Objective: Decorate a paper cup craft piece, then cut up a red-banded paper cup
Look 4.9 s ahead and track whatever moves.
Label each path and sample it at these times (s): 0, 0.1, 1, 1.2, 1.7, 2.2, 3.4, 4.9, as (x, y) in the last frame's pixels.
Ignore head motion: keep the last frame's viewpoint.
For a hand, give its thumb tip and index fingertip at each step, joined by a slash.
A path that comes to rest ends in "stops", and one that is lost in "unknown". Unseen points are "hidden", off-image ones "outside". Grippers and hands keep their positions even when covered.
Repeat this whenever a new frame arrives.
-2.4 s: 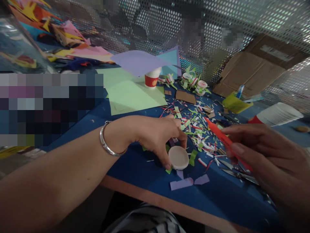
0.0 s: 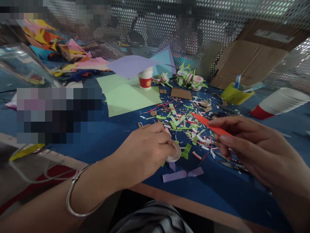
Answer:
red marker pen: (215, 129) (215, 129) (214, 139) (210, 142) (198, 143) (196, 142) (196, 142) (201, 144)
right hand: (220, 137)/(210, 123) (218, 137)/(209, 124) (205, 144)/(200, 138) (203, 146)/(197, 141) (194, 147)/(187, 141) (192, 148)/(186, 140) (192, 148)/(186, 141) (196, 149)/(190, 145)

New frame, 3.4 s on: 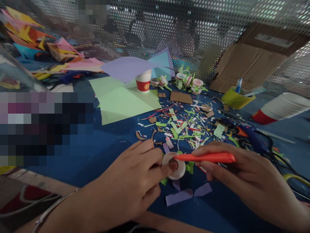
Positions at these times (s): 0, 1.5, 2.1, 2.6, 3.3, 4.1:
red marker pen: (206, 158) (211, 161) (208, 157) (201, 155) (201, 155) (215, 153)
right hand: (202, 165)/(194, 156) (207, 167)/(199, 161) (206, 163)/(197, 157) (198, 159)/(188, 155) (197, 158)/(188, 154) (211, 156)/(200, 149)

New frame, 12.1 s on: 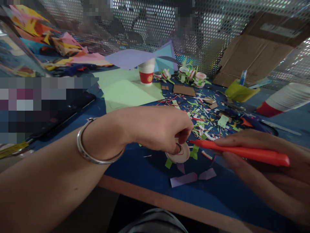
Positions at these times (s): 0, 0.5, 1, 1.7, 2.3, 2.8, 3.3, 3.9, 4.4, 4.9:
red marker pen: hidden hidden (227, 153) (212, 153) (213, 157) (215, 156) (210, 153) (211, 153) (213, 153) (216, 153)
left hand: (178, 149)/(180, 146) (174, 150)/(179, 146) (166, 127)/(166, 127) (173, 165)/(183, 141) (174, 164)/(182, 144) stops

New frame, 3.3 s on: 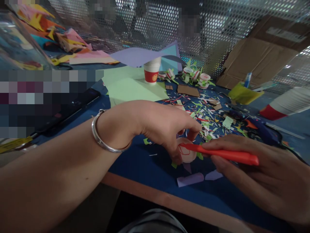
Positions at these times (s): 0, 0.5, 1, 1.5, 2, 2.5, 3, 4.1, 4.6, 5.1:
red marker pen: (219, 153) (220, 153) (222, 153) (225, 153) (222, 152) (225, 153) (228, 154) (225, 153) hidden hidden

